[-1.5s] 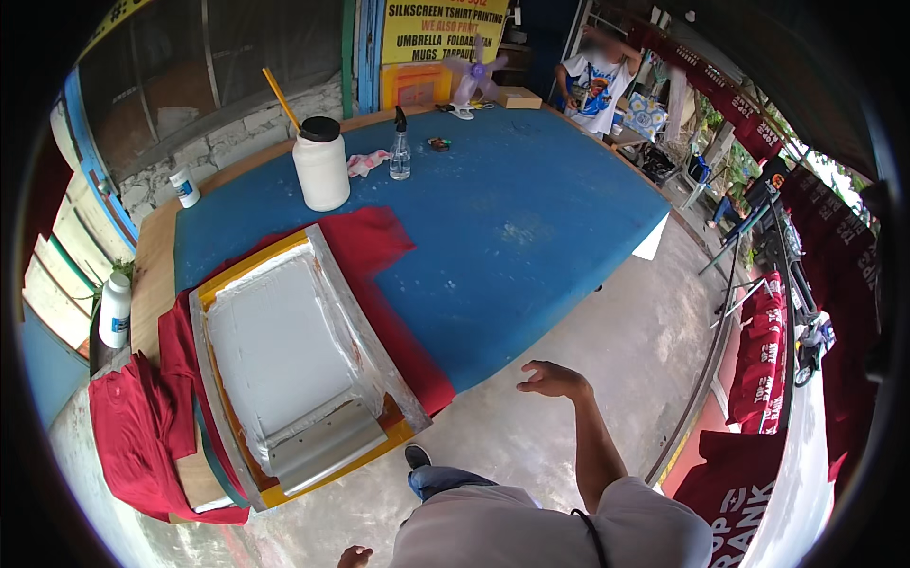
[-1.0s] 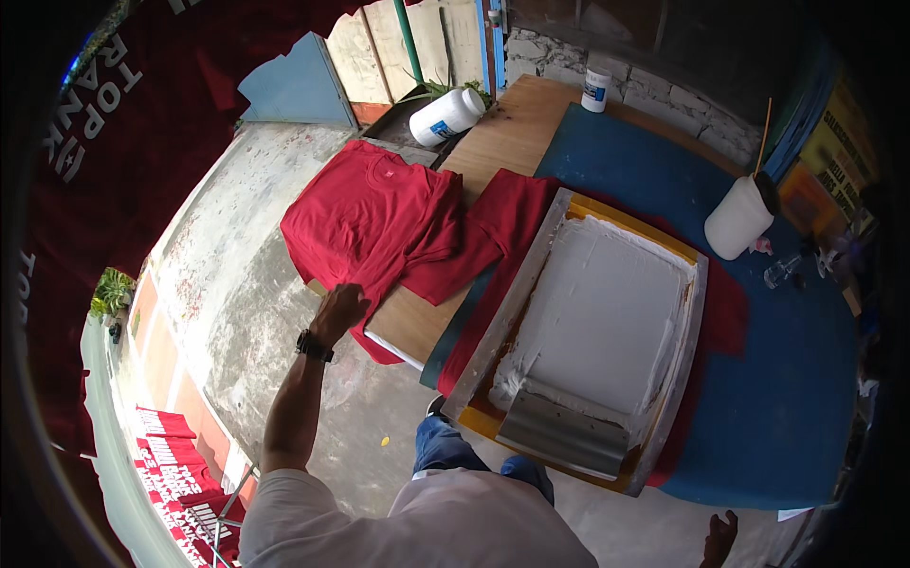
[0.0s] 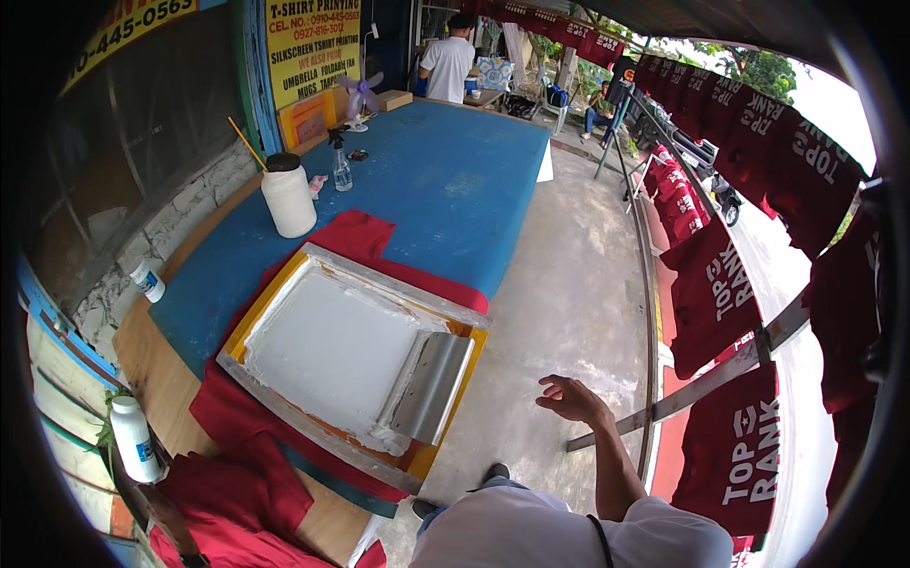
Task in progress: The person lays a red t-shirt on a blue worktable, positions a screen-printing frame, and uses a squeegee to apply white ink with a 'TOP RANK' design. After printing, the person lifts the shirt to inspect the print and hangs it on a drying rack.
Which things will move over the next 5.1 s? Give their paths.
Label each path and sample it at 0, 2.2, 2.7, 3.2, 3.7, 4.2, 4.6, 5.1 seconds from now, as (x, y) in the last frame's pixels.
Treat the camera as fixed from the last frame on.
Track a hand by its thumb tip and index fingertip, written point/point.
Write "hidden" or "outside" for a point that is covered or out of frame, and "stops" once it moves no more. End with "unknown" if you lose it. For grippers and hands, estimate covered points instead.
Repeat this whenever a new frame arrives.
red t-shirt: (227, 523) (564, 221) (569, 166) (557, 182) (565, 182) (500, 133) (437, 200) (437, 221)
left hand: (203, 496)/(197, 493) (558, 237)/(549, 234) (528, 195)/(525, 195) (524, 237)/(518, 233) (541, 224)/(538, 228) (437, 97)/(430, 102) (331, 209)/(335, 218) (333, 244)/(322, 252)
right hand: (538, 401)/(543, 384) (590, 193)/(576, 198) (590, 130)/(594, 122) (585, 133)/(577, 131) (582, 122)/(585, 131) (529, 69)/(527, 75) (444, 125)/(446, 125) (428, 152)/(431, 153)

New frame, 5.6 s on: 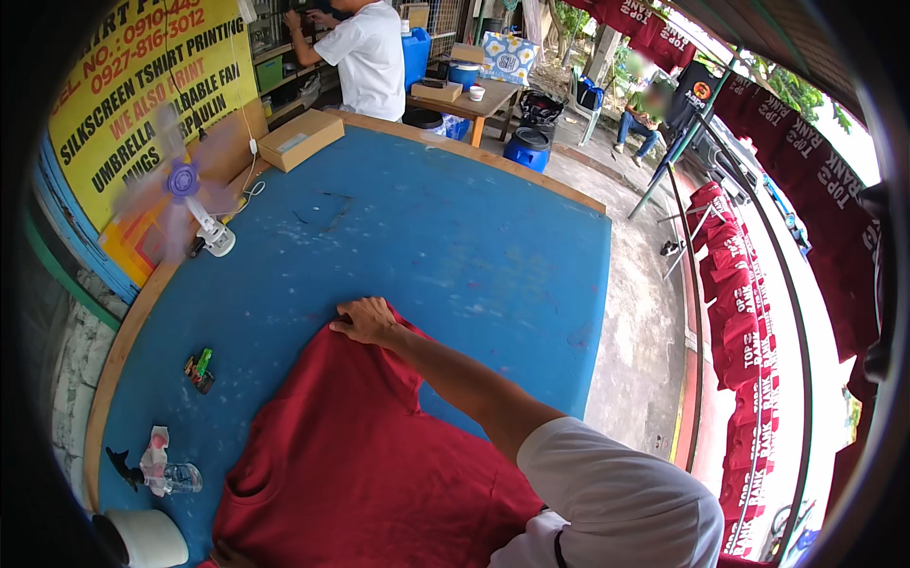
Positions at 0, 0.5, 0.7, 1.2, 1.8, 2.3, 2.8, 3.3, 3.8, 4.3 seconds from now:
red t-shirt: (363, 476) (363, 476) (359, 473) (385, 500) (394, 541) (369, 548) stops
left hand: (218, 539)/(211, 546) (221, 540)/(212, 545) (216, 527)/(203, 532) outside outside outside (256, 491)/(217, 496) (438, 542)/(389, 549) outside outside
right hand: (332, 327)/(349, 322) (334, 325)/(350, 321) (328, 326)/(334, 311) (507, 491)/(519, 449) (528, 415)/(548, 415) (481, 523)/(468, 487) (298, 424)/(293, 360) (469, 547)/(447, 511) (473, 562)/(470, 525) unknown

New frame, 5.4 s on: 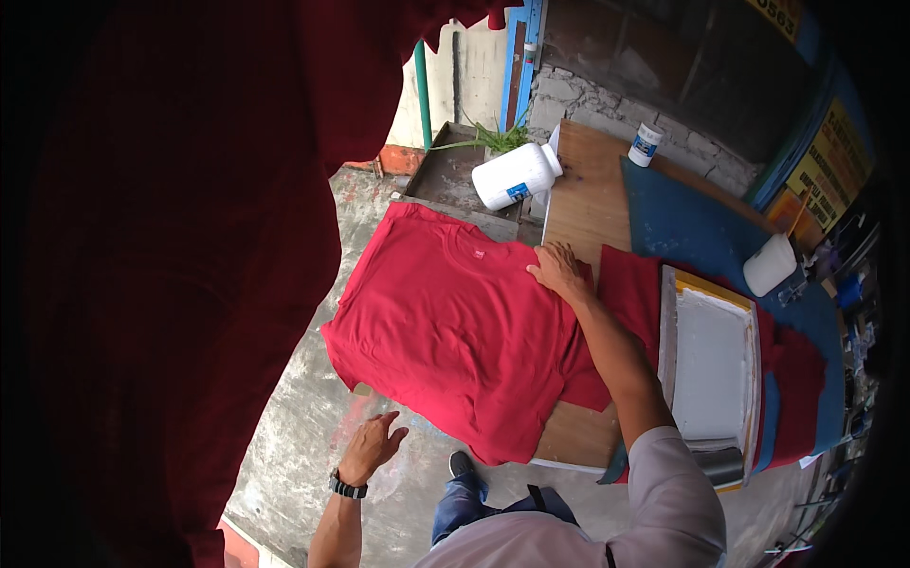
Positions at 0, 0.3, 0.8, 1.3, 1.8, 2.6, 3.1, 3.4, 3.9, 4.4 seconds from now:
red t-shirt: (455, 327) (451, 325) (451, 324) (451, 323) (461, 445) (692, 547) (787, 529) (798, 528) hidden (838, 453)
left hand: (405, 431)/(396, 414) (432, 455)/(427, 439) (439, 410)/(436, 389) (460, 379)/(456, 352) (430, 468)/(410, 471) (621, 555)/(614, 548) (776, 511)/(777, 506) (788, 511)/(776, 515) (819, 485)/(810, 490) (845, 432)/(843, 435)
right hand: (527, 266)/(538, 252) (525, 249)/(527, 250) (522, 246)/(527, 245) (511, 254)/(519, 251) (480, 511)/(478, 517) (739, 547)/(732, 551) unknown

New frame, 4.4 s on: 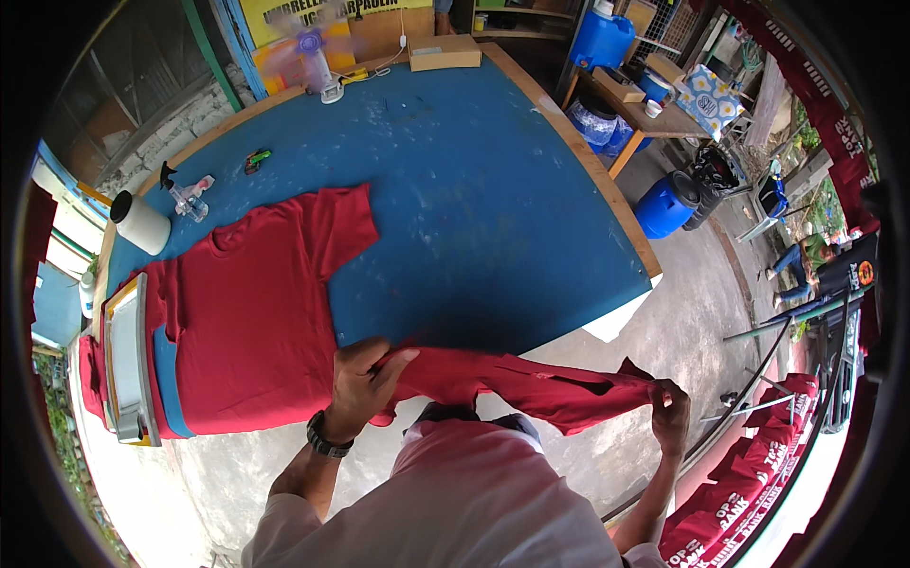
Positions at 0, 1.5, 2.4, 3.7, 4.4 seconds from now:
red t-shirt: (519, 386) (488, 224) (501, 231) (478, 250) (478, 250)
left hand: (415, 351)/(379, 369) (388, 169)/(375, 185) (423, 380)/(394, 377) (427, 440)/(409, 428) (273, 492)/(267, 488)
right hand: (651, 383)/(652, 385) (533, 136)/(547, 141) (625, 303)/(633, 294) (524, 286)/(549, 250) (270, 342)/(278, 300)

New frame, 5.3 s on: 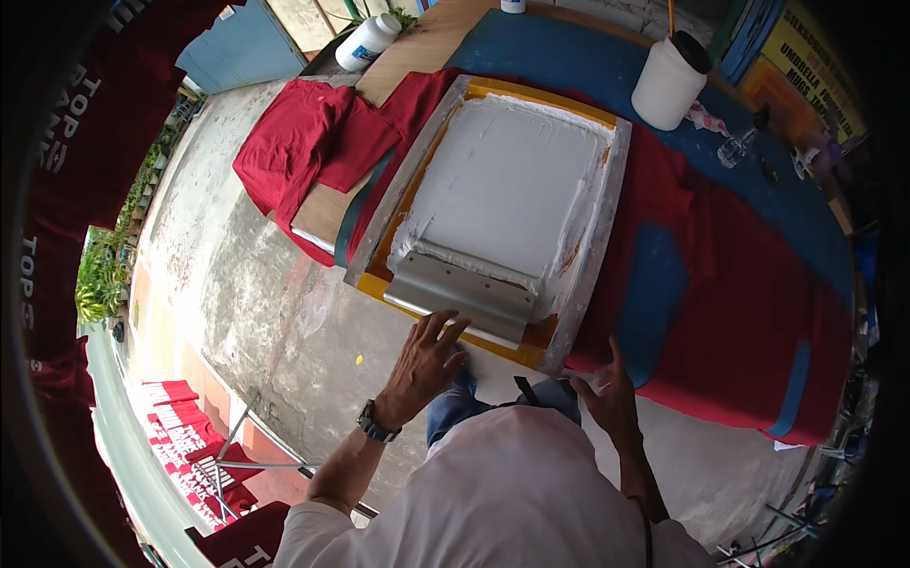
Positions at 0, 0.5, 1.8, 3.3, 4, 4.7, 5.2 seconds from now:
metal squeegee: (462, 295) (462, 291) (495, 214) (474, 240) (558, 121) (472, 254) (461, 254)
left hand: (462, 359)/(466, 319) (452, 300)/(484, 280) (483, 225)/(516, 206) (458, 250)/(496, 231) (540, 118)/(569, 115) (460, 258)/(499, 256) (439, 256)/(486, 244)
right hand: (572, 384)/(612, 340) (523, 358)/(576, 312) (521, 369)/(570, 335) (520, 364)/(575, 327) (513, 369)/(570, 339) (519, 362)/(578, 324) (523, 358)/(581, 317)

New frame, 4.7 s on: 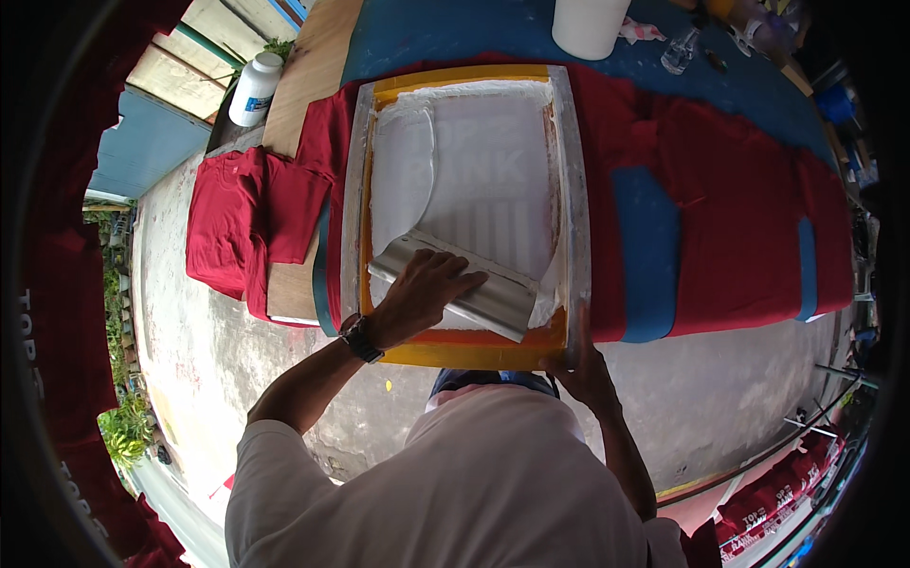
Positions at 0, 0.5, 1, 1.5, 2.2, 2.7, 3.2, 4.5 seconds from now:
metal squeegee: (455, 284) (445, 297) (462, 317) (459, 133) (438, 167) (443, 266) (459, 115) (463, 318)
left hand: (444, 289)/(482, 273) (424, 306)/(465, 276) (457, 324)/(480, 295) (453, 138)/(477, 118) (427, 177)/(453, 153) (433, 269)/(464, 243) (453, 118)/(481, 102) (467, 345)/(479, 301)
right hand: (542, 363)/(585, 303) (544, 357)/(585, 297) (543, 363)/(581, 306) (542, 370)/(575, 322) (547, 368)/(578, 316) (544, 362)/(585, 305) (545, 367)/(584, 311) (548, 354)/(583, 290)

